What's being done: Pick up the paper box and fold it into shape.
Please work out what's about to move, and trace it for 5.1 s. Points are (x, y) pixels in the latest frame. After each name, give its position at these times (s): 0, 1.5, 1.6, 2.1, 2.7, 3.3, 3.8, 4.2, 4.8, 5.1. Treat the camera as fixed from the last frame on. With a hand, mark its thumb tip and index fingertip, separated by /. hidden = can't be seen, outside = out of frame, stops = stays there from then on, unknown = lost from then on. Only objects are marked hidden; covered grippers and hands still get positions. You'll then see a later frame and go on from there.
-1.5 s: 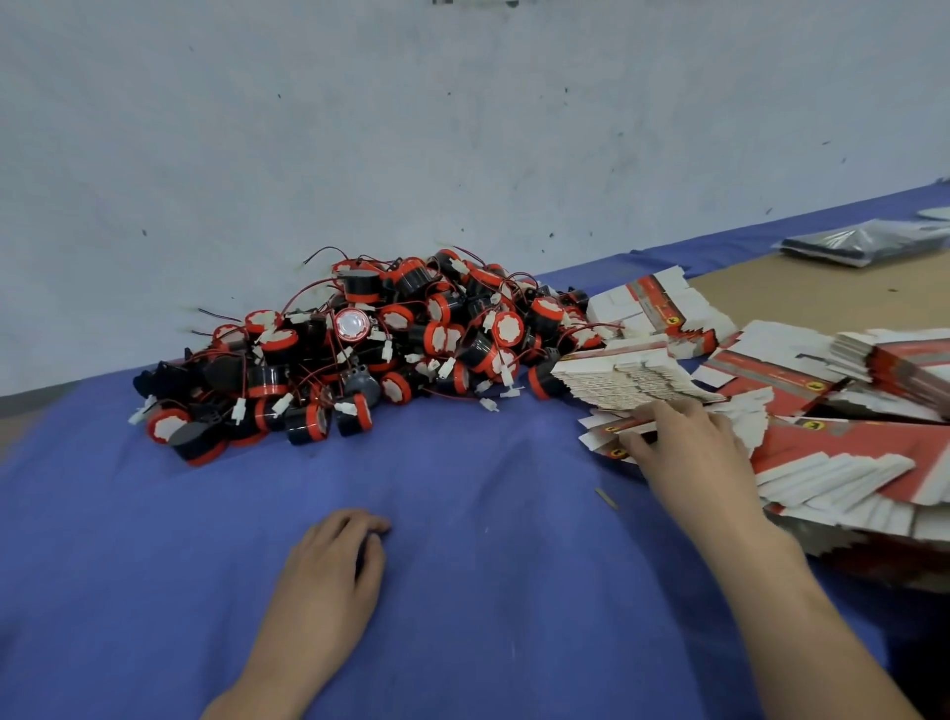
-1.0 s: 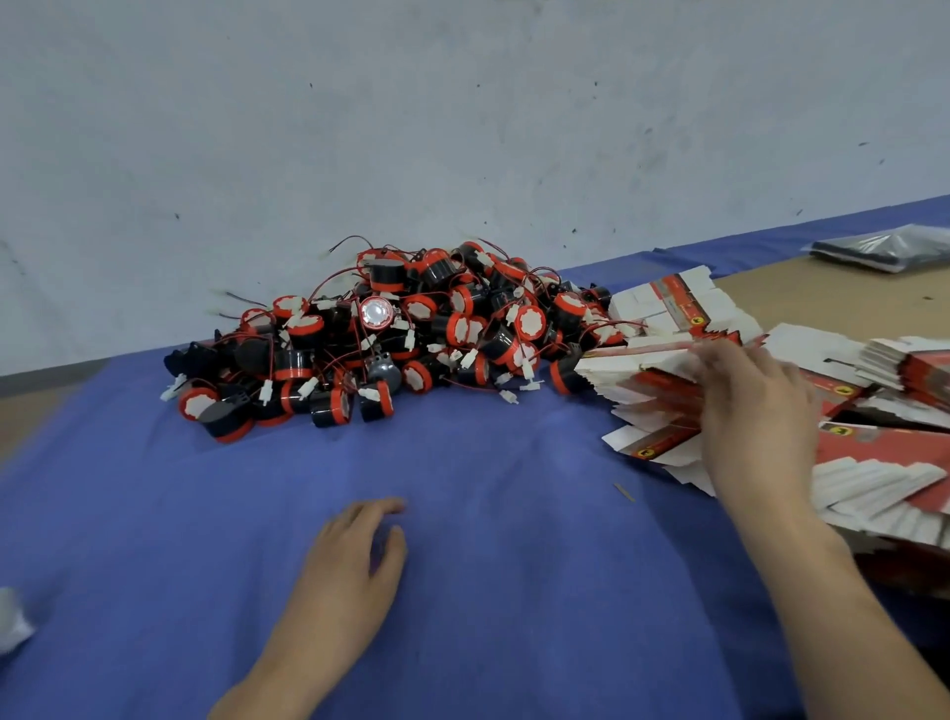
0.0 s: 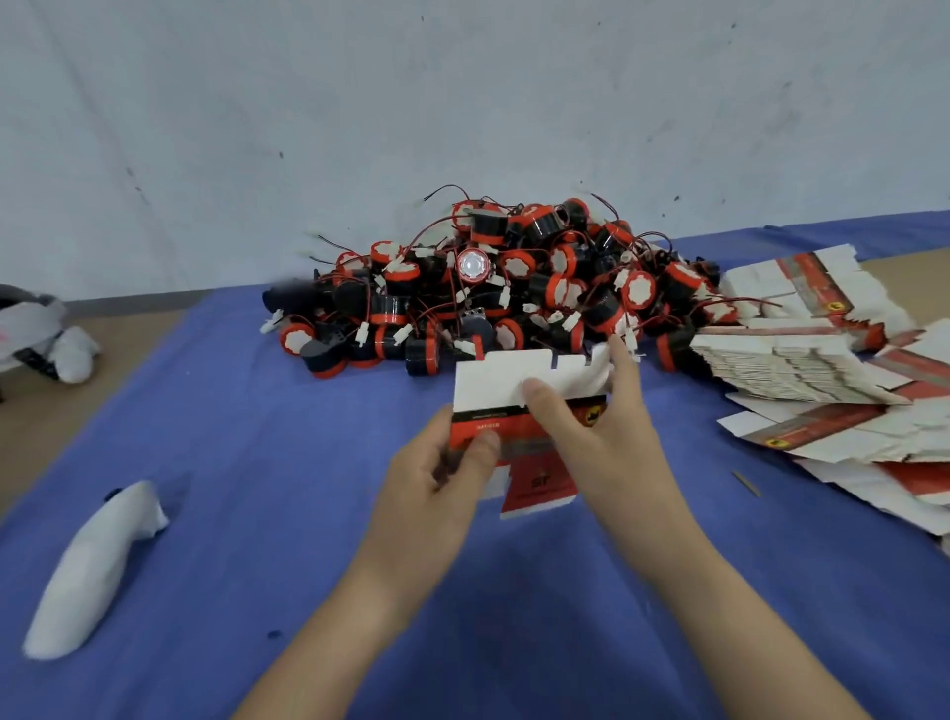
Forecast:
red and white paper box: (527, 423) (510, 453) (515, 450) (503, 455) (493, 478) (480, 479) (484, 485) (485, 486) stops
left hand: (491, 434)/(517, 408) (535, 487)/(477, 368) (539, 482)/(487, 370) (540, 505)/(548, 392) (528, 449)/(476, 401) (501, 451)/(456, 399) (501, 450)/(461, 401) (502, 448)/(477, 371) (484, 449)/(477, 406) (481, 442)/(479, 394)
right hand: (531, 382)/(598, 318) (532, 442)/(556, 347) (534, 445)/(562, 342) (515, 431)/(520, 358) (537, 426)/(517, 350) (506, 454)/(478, 399) (514, 446)/(483, 439) (519, 450)/(478, 459) (494, 473)/(510, 380) (489, 482)/(497, 388)

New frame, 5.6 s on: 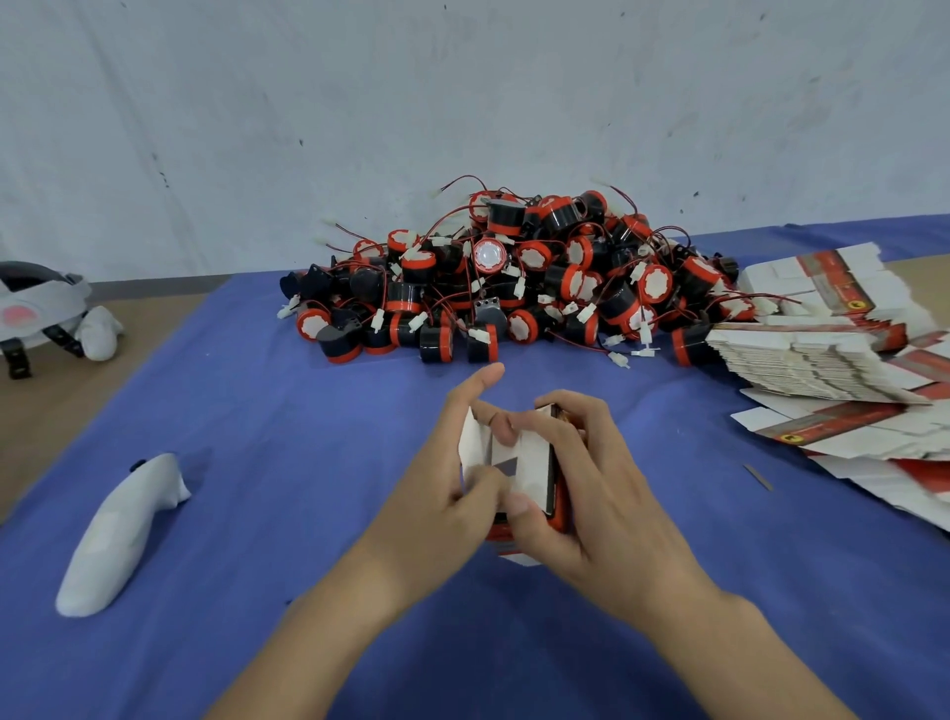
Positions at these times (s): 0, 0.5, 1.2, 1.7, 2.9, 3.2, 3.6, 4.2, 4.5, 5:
red and white paper box: (515, 478) (539, 469) (535, 473) (533, 473) (522, 478) (523, 470) (524, 450) (498, 471) stops
left hand: (493, 470)/(513, 365) (493, 385)/(532, 376) (536, 435)/(567, 426) (542, 444)/(554, 423) (524, 462)/(533, 424) (531, 462)/(544, 424) (508, 427)/(519, 390) (511, 467)/(518, 397) (514, 469)/(518, 399) (513, 474)/(520, 411)
right hand: (506, 479)/(502, 418) (549, 464)/(545, 411) (524, 479)/(533, 413) (517, 497)/(529, 408) (502, 507)/(522, 402) (507, 494)/(529, 394) (513, 506)/(530, 381) (491, 551)/(505, 409) (492, 546)/(506, 414) (500, 521)/(508, 428)

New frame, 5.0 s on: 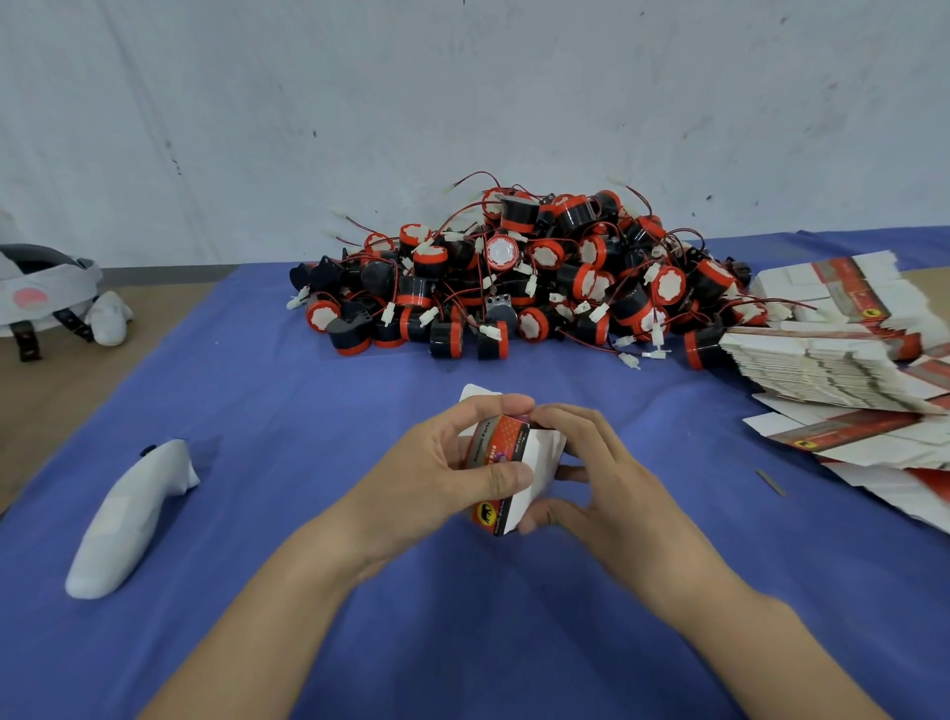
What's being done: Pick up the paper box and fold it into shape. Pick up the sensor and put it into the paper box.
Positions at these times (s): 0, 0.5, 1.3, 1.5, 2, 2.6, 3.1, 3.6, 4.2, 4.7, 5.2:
red and white paper box: (512, 471) (516, 461) (525, 457) (540, 469) (536, 471) (474, 440) (484, 448) stops
black and red wired sensor: (500, 315) (500, 315) (500, 315) (500, 315) (500, 315) (500, 315) (500, 315) (503, 315) (512, 323) (632, 336) (649, 356)
left hand: (528, 471)/(536, 408) (521, 458)/(529, 395) (515, 447)/(526, 387) (526, 449)/(545, 391) (532, 457)/(541, 389) (475, 490)/(552, 454) (496, 330)/(523, 314) (501, 296)/(485, 287) (513, 311)/(502, 312) (628, 326)/(624, 328) (580, 368)/(585, 364)
right hand: (512, 518)/(525, 424) (534, 464)/(533, 404) (582, 395)/(545, 402) (557, 411)/(509, 399) (574, 410)/(509, 413) (546, 442)/(537, 405) (619, 395)/(614, 374) (656, 369)/(650, 351) (643, 364)/(640, 345) (649, 327)/(605, 337) (644, 360)/(629, 330)

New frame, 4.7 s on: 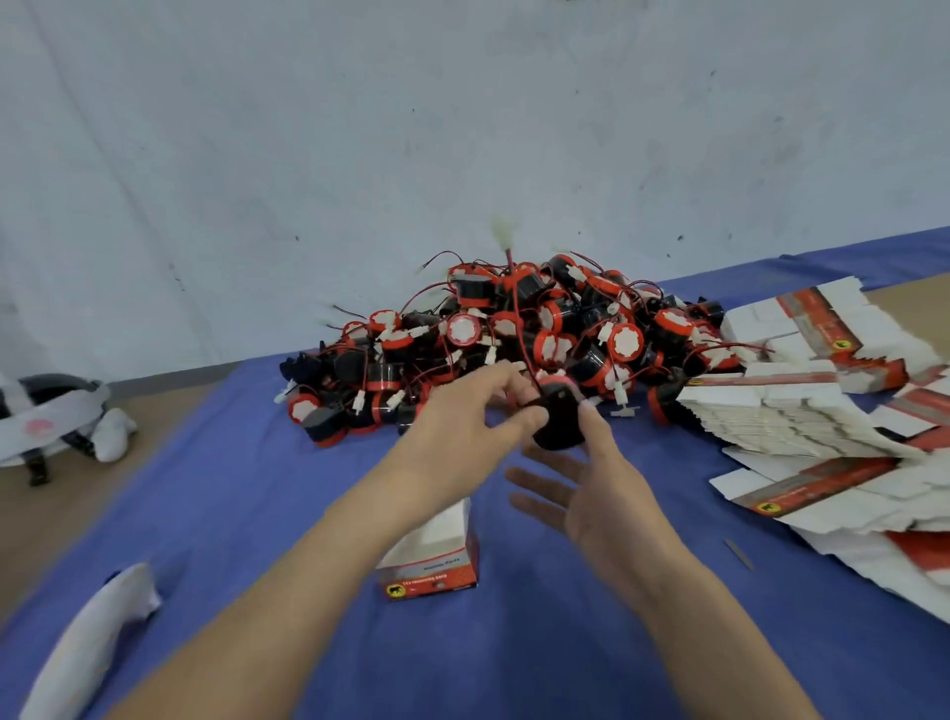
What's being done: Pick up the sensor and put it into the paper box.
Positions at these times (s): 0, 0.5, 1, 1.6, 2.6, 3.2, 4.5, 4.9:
red and white paper box: (430, 552) (430, 552) (430, 552) (430, 552) (430, 552) (430, 552) (413, 535) (402, 538)
black and red wired sensor: (557, 416) (549, 447) (431, 538) (452, 551) (457, 549) (361, 509) (388, 543) (393, 544)
left hand: (542, 411)/(536, 414) (443, 486)/(459, 476) (398, 461)/(401, 465) (380, 476)/(396, 483) (434, 640)/(399, 496) (348, 554)/(337, 498) (385, 569)/(357, 539) (394, 567)/(358, 505)
right hand: (568, 406)/(533, 417) (543, 452)/(545, 413) (442, 546)/(440, 490) (469, 529)/(409, 514) (472, 509)/(422, 532) (451, 515)/(460, 456) (422, 581)/(422, 495) (410, 598)/(416, 506)

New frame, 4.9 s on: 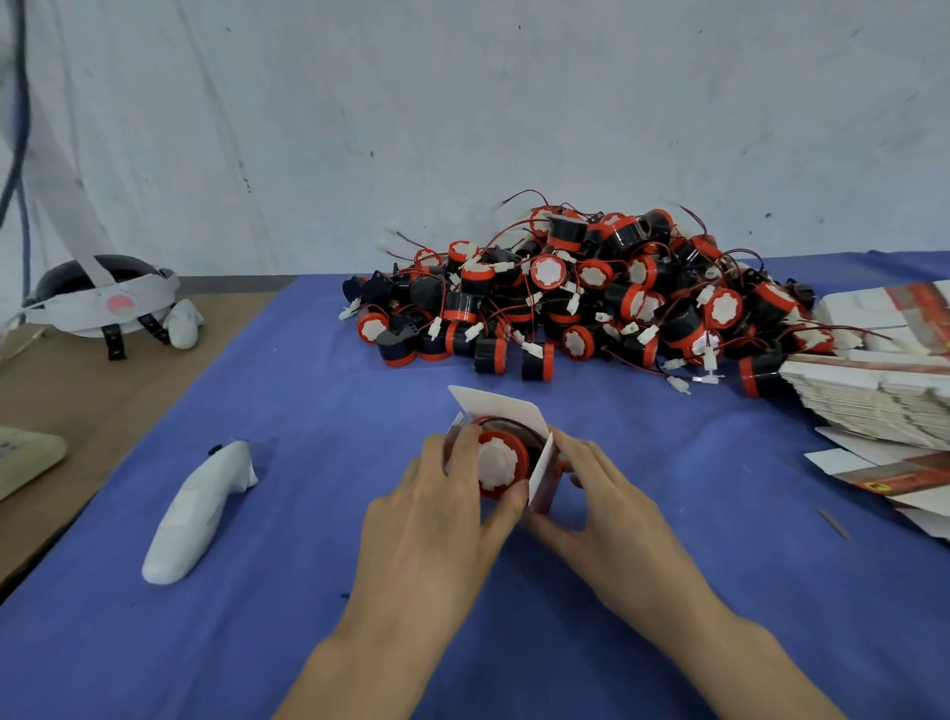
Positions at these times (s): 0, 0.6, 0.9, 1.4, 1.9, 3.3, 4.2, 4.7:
red and white paper box: (505, 457) (504, 478) (531, 471) (559, 492) (560, 504) (558, 511) stops
black and red wired sensor: (502, 460) (515, 479) (538, 484) (562, 502) (556, 510) stops
left hand: (519, 478)/(474, 418) (500, 479)/(503, 454) (486, 519)/(506, 499) (501, 543)/(526, 529) (532, 523)/(529, 514) (512, 510)/(522, 498) (528, 518)/(507, 538) (521, 509)/(527, 480)
right hand: (519, 511)/(530, 428) (522, 531)/(531, 450) (530, 530)/(593, 406) (548, 586)/(539, 502) (552, 588)/(558, 523) (554, 569)/(555, 523) (556, 567)/(558, 524) (563, 568)/(566, 518)

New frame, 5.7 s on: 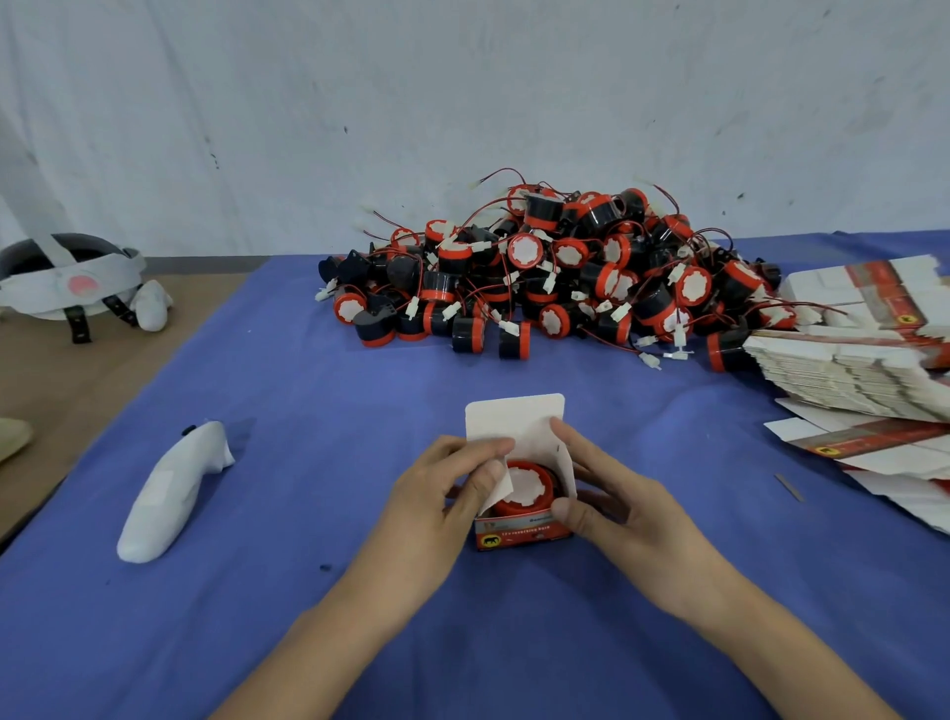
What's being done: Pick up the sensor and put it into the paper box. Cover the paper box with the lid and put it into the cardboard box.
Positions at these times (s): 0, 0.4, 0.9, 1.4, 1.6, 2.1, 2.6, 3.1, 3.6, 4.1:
red and white paper box: (521, 487) (521, 489) (518, 487) (521, 492) (522, 494) (527, 503) (526, 503) (539, 503) (532, 503) (526, 504)
left hand: (496, 462)/(519, 445) (499, 469)/(525, 448) (502, 466)/(523, 430) (491, 468)/(530, 461) (453, 491)/(524, 484) (457, 509)/(532, 500) (481, 505)/(505, 515) (532, 481)/(532, 481) (502, 496)/(505, 484) (493, 511)/(498, 477)
right hand: (555, 502)/(550, 418) (559, 487)/(561, 439) (554, 487)/(539, 453) (532, 520)/(526, 483) (531, 525)/(556, 488) (535, 528)/(551, 428) (536, 538)/(532, 483) (541, 534)/(524, 489) stops

